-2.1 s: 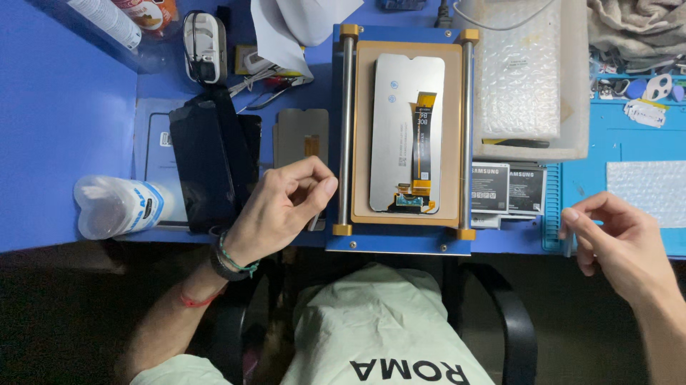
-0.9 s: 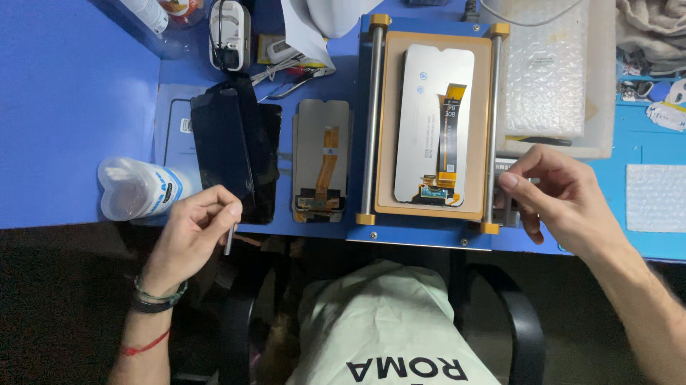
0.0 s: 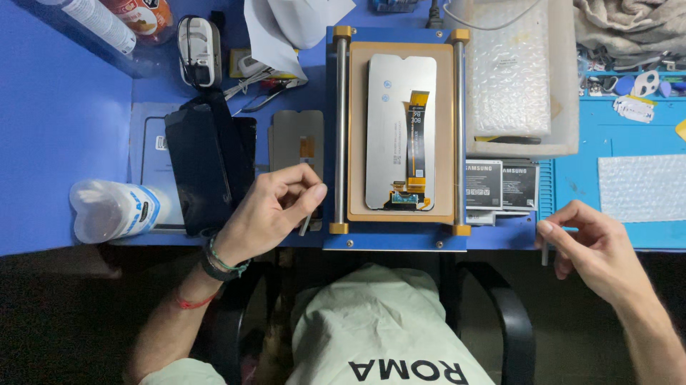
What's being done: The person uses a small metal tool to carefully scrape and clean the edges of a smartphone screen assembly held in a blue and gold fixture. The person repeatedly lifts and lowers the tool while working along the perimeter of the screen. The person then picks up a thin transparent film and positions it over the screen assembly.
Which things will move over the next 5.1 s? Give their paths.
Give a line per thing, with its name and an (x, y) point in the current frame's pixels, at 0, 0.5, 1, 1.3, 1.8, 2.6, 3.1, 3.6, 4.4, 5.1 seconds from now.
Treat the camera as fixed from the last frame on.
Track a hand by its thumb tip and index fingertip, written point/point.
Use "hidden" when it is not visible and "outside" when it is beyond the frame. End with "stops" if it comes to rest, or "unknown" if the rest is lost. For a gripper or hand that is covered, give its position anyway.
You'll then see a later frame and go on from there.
small metal rod (cutting wire handle): (304, 226) (312, 221) (238, 255) (206, 261) (207, 252) (298, 230) (315, 226) (271, 248) (202, 271) (243, 257)
small metal rod (cutting wire handle): (544, 251) (557, 249) (519, 220) (491, 216) (486, 223) (534, 270) (556, 266) (545, 234) (484, 232) (514, 255)
left hand: (324, 190)/(313, 206) (333, 185)/(325, 199) (258, 221)/(255, 233) (218, 226)/(220, 240) (214, 217)/(213, 233) (319, 197)/(308, 211) (340, 189)/(327, 204) (294, 212)/(283, 228) (223, 236)/(215, 252) (264, 222)/(254, 237)
right hand: (541, 226)/(549, 237) (559, 221)/(560, 229) (518, 192)/(522, 198) (485, 188)/(490, 194) (476, 189)/(490, 200) (529, 242)/(536, 253) (556, 236)/(557, 247) (545, 204)/(548, 213) (478, 203)/(486, 211) (505, 228)/(512, 237)

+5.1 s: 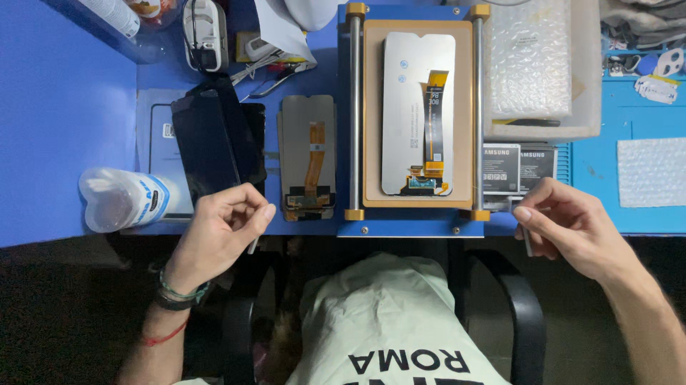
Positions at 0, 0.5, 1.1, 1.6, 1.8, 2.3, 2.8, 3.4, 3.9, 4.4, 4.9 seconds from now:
small metal rod (cutting wire handle): (253, 245) (297, 231) (322, 224) (273, 250) (256, 258) (225, 267) (209, 257) (216, 237) (245, 236) (286, 228) (312, 225)
small metal rod (cutting wire handle): (527, 241) (546, 254) (567, 247) (561, 225) (542, 222) (508, 224) (498, 229) (508, 242) (526, 260) (545, 266) (562, 272)
left hand: (273, 209)/(263, 225) (323, 195)/(310, 210) (349, 186)/(336, 201) (296, 214)/(288, 229) (280, 221)/(271, 236) (245, 231)/(239, 246) (219, 222)/(217, 236) (224, 199)/(220, 216) (263, 200)/(255, 214) (309, 194)/(298, 208) (337, 191)/(323, 205)
right hand: (519, 214)/(526, 222) (541, 231)/(545, 241) (568, 223)/(570, 229) (564, 195)/(565, 204) (543, 193)/(545, 199) (501, 195)/(507, 203) (493, 198)/(500, 207) (504, 212)/(509, 223) (523, 233)/(526, 240) (544, 243)/(543, 251) (562, 249)/(561, 255)

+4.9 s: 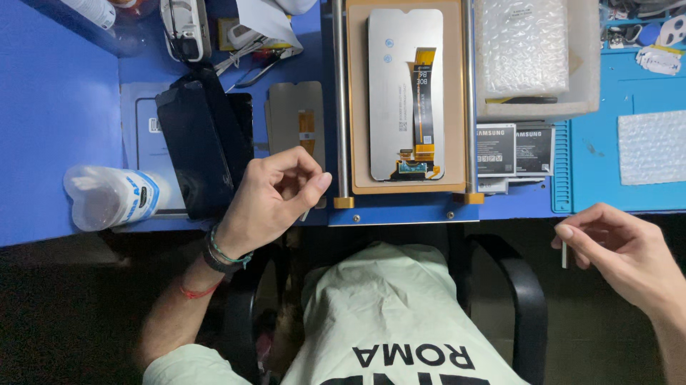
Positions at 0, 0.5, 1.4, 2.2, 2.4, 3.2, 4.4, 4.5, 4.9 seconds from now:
small metal rod (cutting wire handle): (304, 215) (304, 212) (303, 207) (301, 209) (302, 209) (304, 209) (310, 206) (308, 208) (290, 215)
small metal rod (cutting wire handle): (564, 253) (597, 306) (545, 338) (579, 353) (542, 346) (498, 310) (506, 313) (507, 313) (504, 306)
right hand: (564, 230)/(562, 236) (614, 275)/(607, 270) (557, 309)/(553, 311) (588, 322)/(586, 325) (548, 318)/(548, 324) (511, 288)/(509, 294) (515, 290)/(516, 297) (514, 289)/(516, 298) (512, 283)/(514, 290)

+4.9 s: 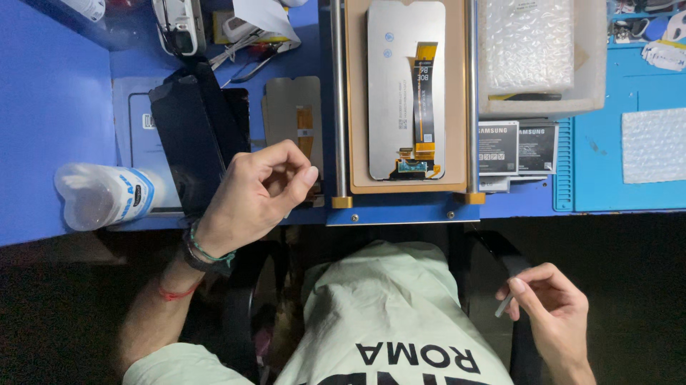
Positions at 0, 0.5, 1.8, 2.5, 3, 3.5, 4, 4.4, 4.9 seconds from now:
small metal rod (cutting wire handle): (287, 214) hidden (193, 200) (219, 200) (253, 200) (286, 201) (309, 206) (275, 204) (233, 202)
small metal rod (cutting wire handle): (504, 305) (476, 282) (453, 262) (452, 275) (461, 286) (475, 292) (481, 294) (488, 290) (468, 269)
left hand: (314, 172)/(303, 188) (260, 174)/(253, 189) (203, 155)/(200, 174) (234, 157)/(228, 173) (275, 159)/(263, 176) (314, 163)/(302, 177) (342, 169)/(328, 181) (327, 168)/(313, 182) (259, 158)/(248, 175)
right hand: (512, 282)/(514, 289) (485, 257)/(489, 263) (466, 236)/(472, 246) (463, 252)/(469, 261) (471, 266)/(475, 273) (484, 275)/(485, 280) (491, 278)/(490, 283) (500, 274)/(498, 279) (474, 250)/(478, 253)

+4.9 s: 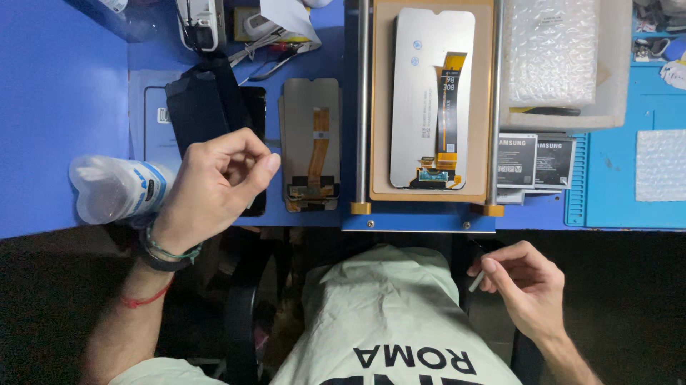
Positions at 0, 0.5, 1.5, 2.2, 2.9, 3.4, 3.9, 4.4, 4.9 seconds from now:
small metal rod (cutting wire handle): (250, 204) (204, 196) (226, 196) (257, 202) (294, 213) (295, 229) (261, 241) (256, 230) (251, 236)
small metal rod (cutting wire handle): (477, 280) (459, 276) (465, 286) (480, 298) (494, 308) (522, 308) (633, 223) (602, 215) (614, 223)
left hand: (277, 161)/(266, 178) (222, 149)/(214, 166) (247, 148)/(235, 167) (283, 158)/(270, 174) (326, 175)/(307, 189) (321, 186)/(310, 202) (277, 197)/(268, 213) (273, 186)/(263, 203) (271, 191)/(260, 206)
right hand: (484, 262)/(488, 265) (464, 256)/(466, 258) (472, 266)/(477, 271) (487, 278)/(491, 284) (501, 289)/(504, 295) (533, 294)/(534, 294) (634, 188)/(630, 189) (600, 179)/(605, 186) (610, 188)/(615, 186)

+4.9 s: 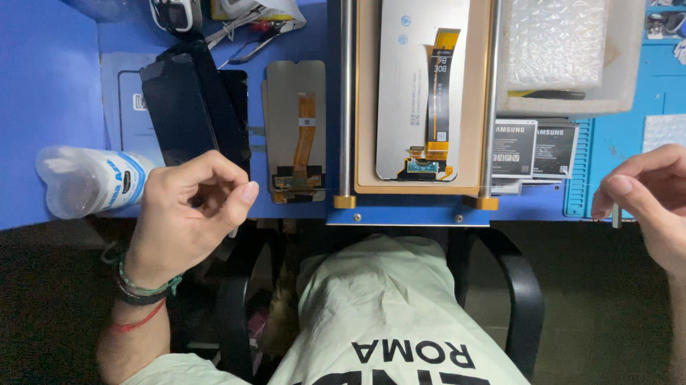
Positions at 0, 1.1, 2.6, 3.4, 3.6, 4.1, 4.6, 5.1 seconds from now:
small metal rod (cutting wire handle): (233, 232) (248, 218) (238, 197) (247, 223) (246, 219) (200, 201) (239, 208) (209, 191)
small metal rod (cutting wire handle): (616, 215) (604, 199) (586, 172) (587, 135) (585, 136) (544, 145) (576, 130) (536, 146)
left hand: (253, 185)/(242, 201) (273, 178)/(262, 189) (265, 158)/(253, 170) (276, 187)/(264, 197) (274, 181)/(261, 191) (217, 161)/(204, 177) (263, 169)/(250, 182) (226, 149)/(211, 164)
right hand: (613, 178)/(619, 176) (595, 163)/(602, 167) (570, 133)/(579, 140) (574, 98)/(587, 100) (568, 97)/(577, 101) (520, 111)/(528, 117) (558, 94)/(568, 97) (524, 116)/(531, 121)

